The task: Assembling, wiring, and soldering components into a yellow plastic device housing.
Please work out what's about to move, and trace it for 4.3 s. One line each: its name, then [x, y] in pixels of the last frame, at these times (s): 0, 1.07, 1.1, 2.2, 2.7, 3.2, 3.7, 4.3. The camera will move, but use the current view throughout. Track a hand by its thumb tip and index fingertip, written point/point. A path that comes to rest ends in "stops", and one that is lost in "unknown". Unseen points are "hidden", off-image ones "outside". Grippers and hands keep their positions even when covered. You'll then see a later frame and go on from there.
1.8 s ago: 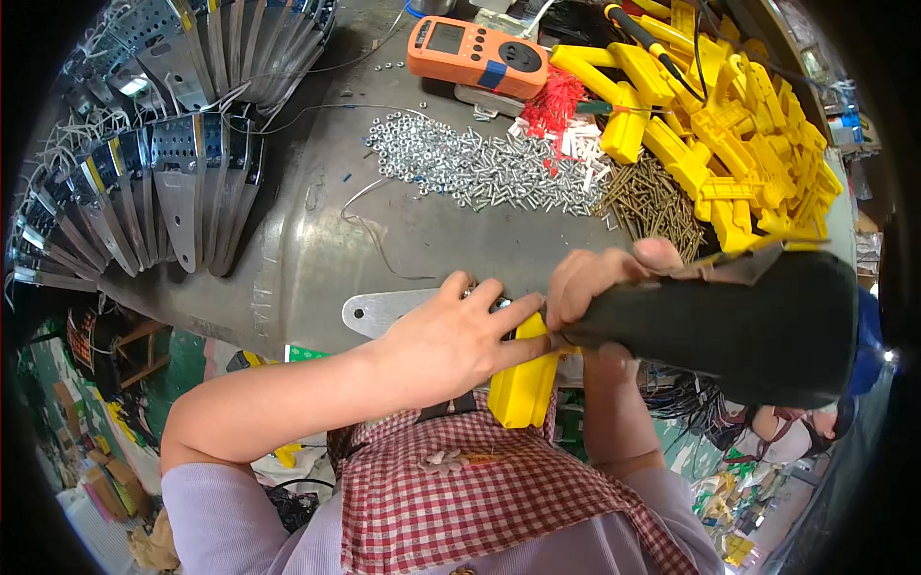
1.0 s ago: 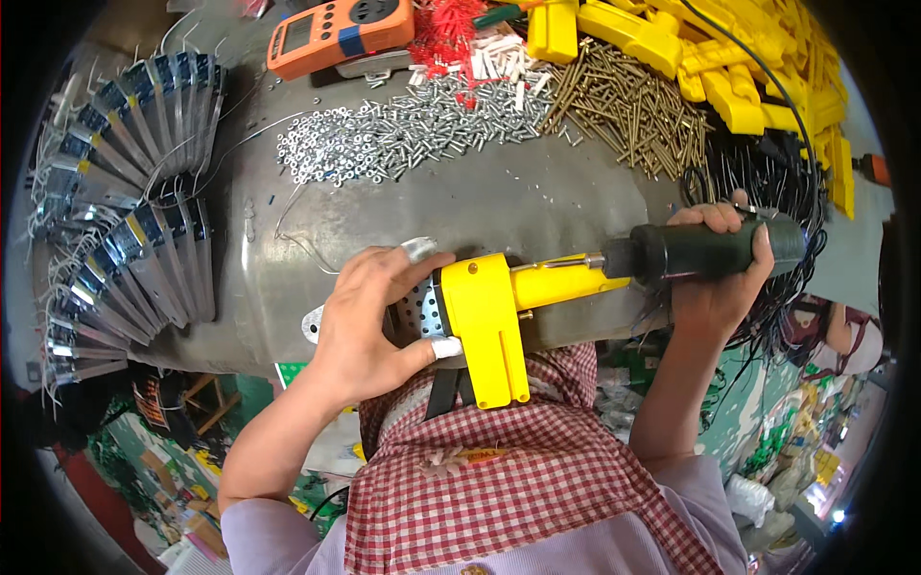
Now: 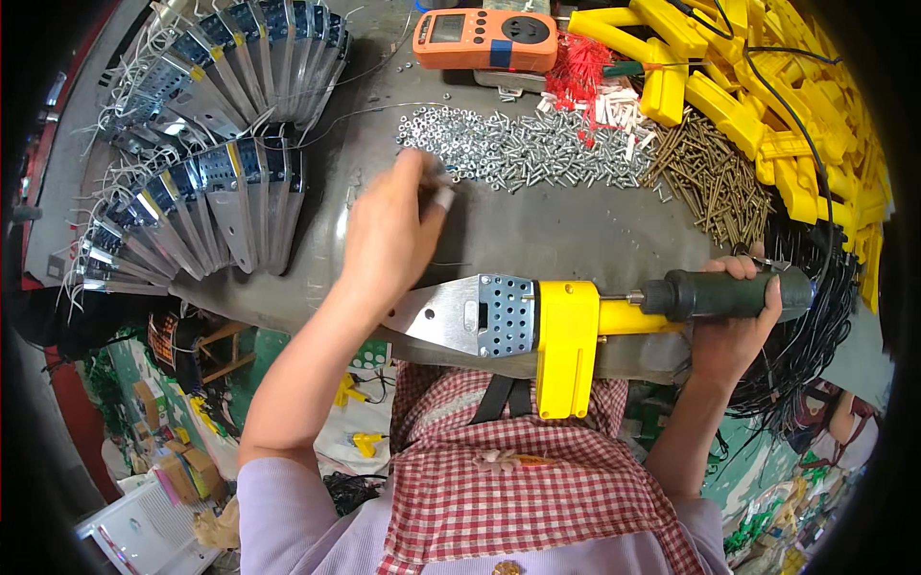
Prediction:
dark green electric screwdriver: [727, 295] [725, 292] [726, 293] [724, 290] [711, 293] [721, 289] [744, 330] [719, 328]
left hand: [454, 209]/[443, 182] [446, 258]/[450, 246] [436, 244]/[442, 231] [483, 308]/[475, 304] [488, 312]/[493, 298] [496, 304]/[500, 285] [509, 345]/[514, 257] [508, 331]/[517, 247]
right hand: [773, 284]/[758, 246] [770, 283]/[750, 245] [770, 283]/[750, 245] [775, 287]/[757, 248] [775, 293]/[762, 253] [786, 292]/[774, 251] [793, 330]/[784, 278] [776, 328]/[771, 277]

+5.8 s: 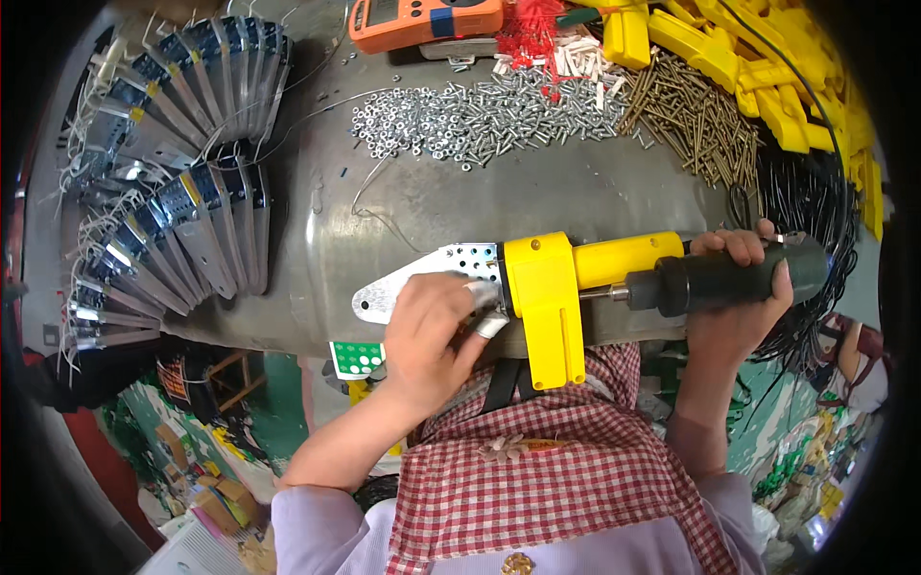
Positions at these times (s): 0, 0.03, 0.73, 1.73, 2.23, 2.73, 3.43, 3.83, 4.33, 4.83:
dark green electric screwdriver: [727, 280] [724, 279] [767, 262] [850, 232] stops
assembled yellow welder with metal plate and cord: [543, 283] [542, 285] [532, 275] [333, 214] [339, 186] [339, 186] [339, 186] [339, 186] [339, 160] [290, 430]
left hand: [486, 320]/[484, 307] [484, 319]/[482, 305] [464, 317]/[464, 296] [301, 272]/[299, 252] [380, 387]/[372, 373] [385, 364]/[377, 347] [383, 373]/[370, 357] [352, 383]/[337, 374] [362, 185]/[326, 120] [233, 420]/[216, 383]
right hand: [786, 269]/[766, 222] [785, 269]/[765, 222] [806, 231]/[775, 198] outside outside [424, 295]/[406, 282] [380, 361]/[368, 352] [353, 295]/[347, 288] outside outside

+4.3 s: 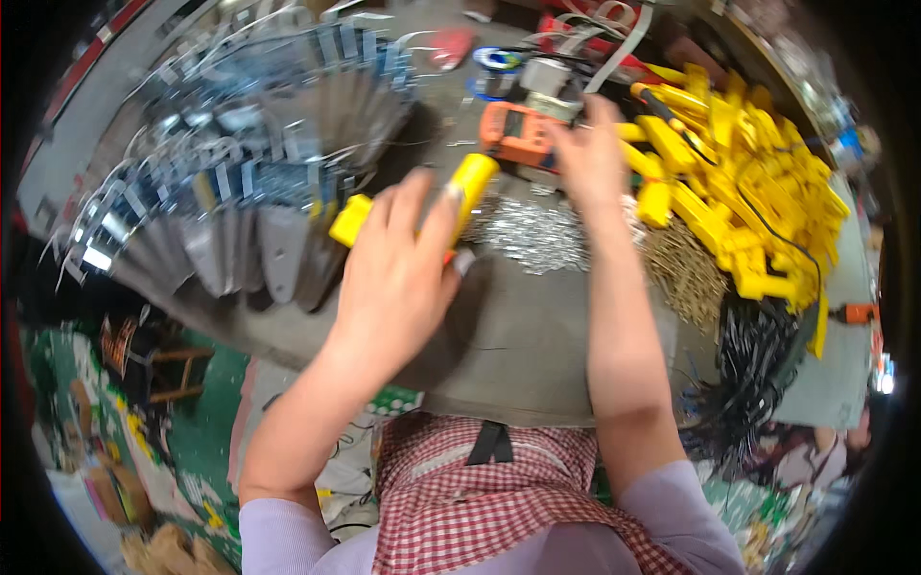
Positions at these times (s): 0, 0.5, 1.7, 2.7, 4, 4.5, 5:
assembled yellow welder with metal plate and cord: [424, 230] [306, 448] hidden hidden hidden hidden hidden
yellow plastic housing with handle: [751, 283] [751, 283] [751, 283] [751, 283] [515, 297] [502, 274] [527, 300]
metal heating plate with perforated bracket: hidden hidden [464, 352] [500, 352] [551, 367] stops
black gasket ring: hidden hidden [578, 324] [564, 355] hidden hidden hidden
left hand: [443, 258]/[448, 199] [252, 421]/[243, 380] [540, 373]/[563, 331] [532, 383]/[552, 310] [460, 289]/[454, 265] [497, 297]/[486, 259] [545, 344]/[534, 286]
right hand: [558, 120]/[576, 103] [577, 110]/[573, 105] [576, 354]/[590, 318] [561, 388]/[607, 312] [629, 263]/[629, 252] [641, 246]/[643, 231] [573, 340]/[565, 329]

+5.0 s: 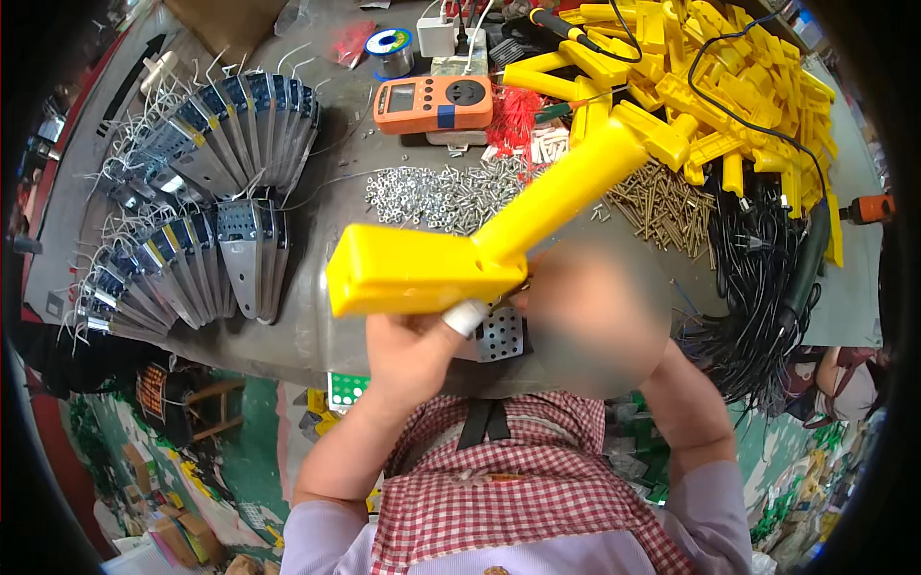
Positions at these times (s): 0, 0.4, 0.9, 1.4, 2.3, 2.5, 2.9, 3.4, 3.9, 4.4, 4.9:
dark green electric screwdriver: [807, 259] [807, 259] [807, 259] [807, 259] [807, 259] [807, 259] [836, 273] [718, 298] [693, 311] [685, 305] [680, 306]
yellow plastic housing with handle: [468, 266] [485, 268] [458, 267] [492, 279] [548, 309] [520, 316] [529, 327] [540, 330] [550, 330] [537, 329] [538, 330]
metal heating plate with perforated bracket: [486, 336] [486, 336] [486, 336] [486, 336] [455, 329] [436, 337] [446, 343] [453, 347] [467, 345] [450, 341] [452, 346]
long brass screws: [511, 292] [564, 272] [510, 267] [553, 316] hidden hidden hidden hidden hidden hidden hidden
left hand: [478, 310]/[451, 250] [467, 299]/[461, 251] [482, 299]/[470, 264] [506, 303]/[491, 241] [520, 360]/[523, 289] [495, 359]/[490, 297] [501, 373]/[506, 310] [509, 375]/[517, 310] [524, 378]/[523, 312] [441, 266]/[452, 256] [478, 339]/[475, 328]
right hand: [522, 299]/[511, 289] [567, 272]/[555, 262] [540, 293]/[536, 266] [581, 308]/[556, 251] [612, 341]/[588, 301] [690, 278]/[694, 238] [814, 265]/[820, 252] [765, 290]/[747, 259] [739, 304]/[724, 272] [729, 297]/[711, 264] [726, 303]/[710, 270]

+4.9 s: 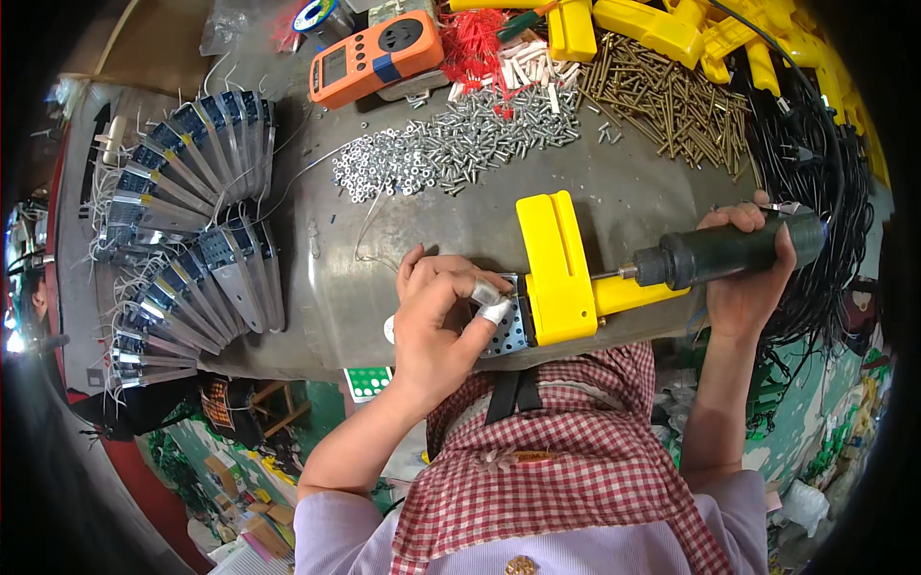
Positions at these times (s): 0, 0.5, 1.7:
dark green electric screwdriver: [727, 249] [735, 261] [759, 273]
yellow plastic housing with handle: [560, 286] [563, 289] [557, 258]
metal heating plate with perforated bracket: [463, 319] [464, 320] [466, 294]
left hand: [489, 310]/[480, 300] [498, 302]/[492, 292] [533, 307]/[497, 225]
right hand: [782, 236]/[758, 191] [804, 248]/[782, 197] [814, 257]/[793, 200]

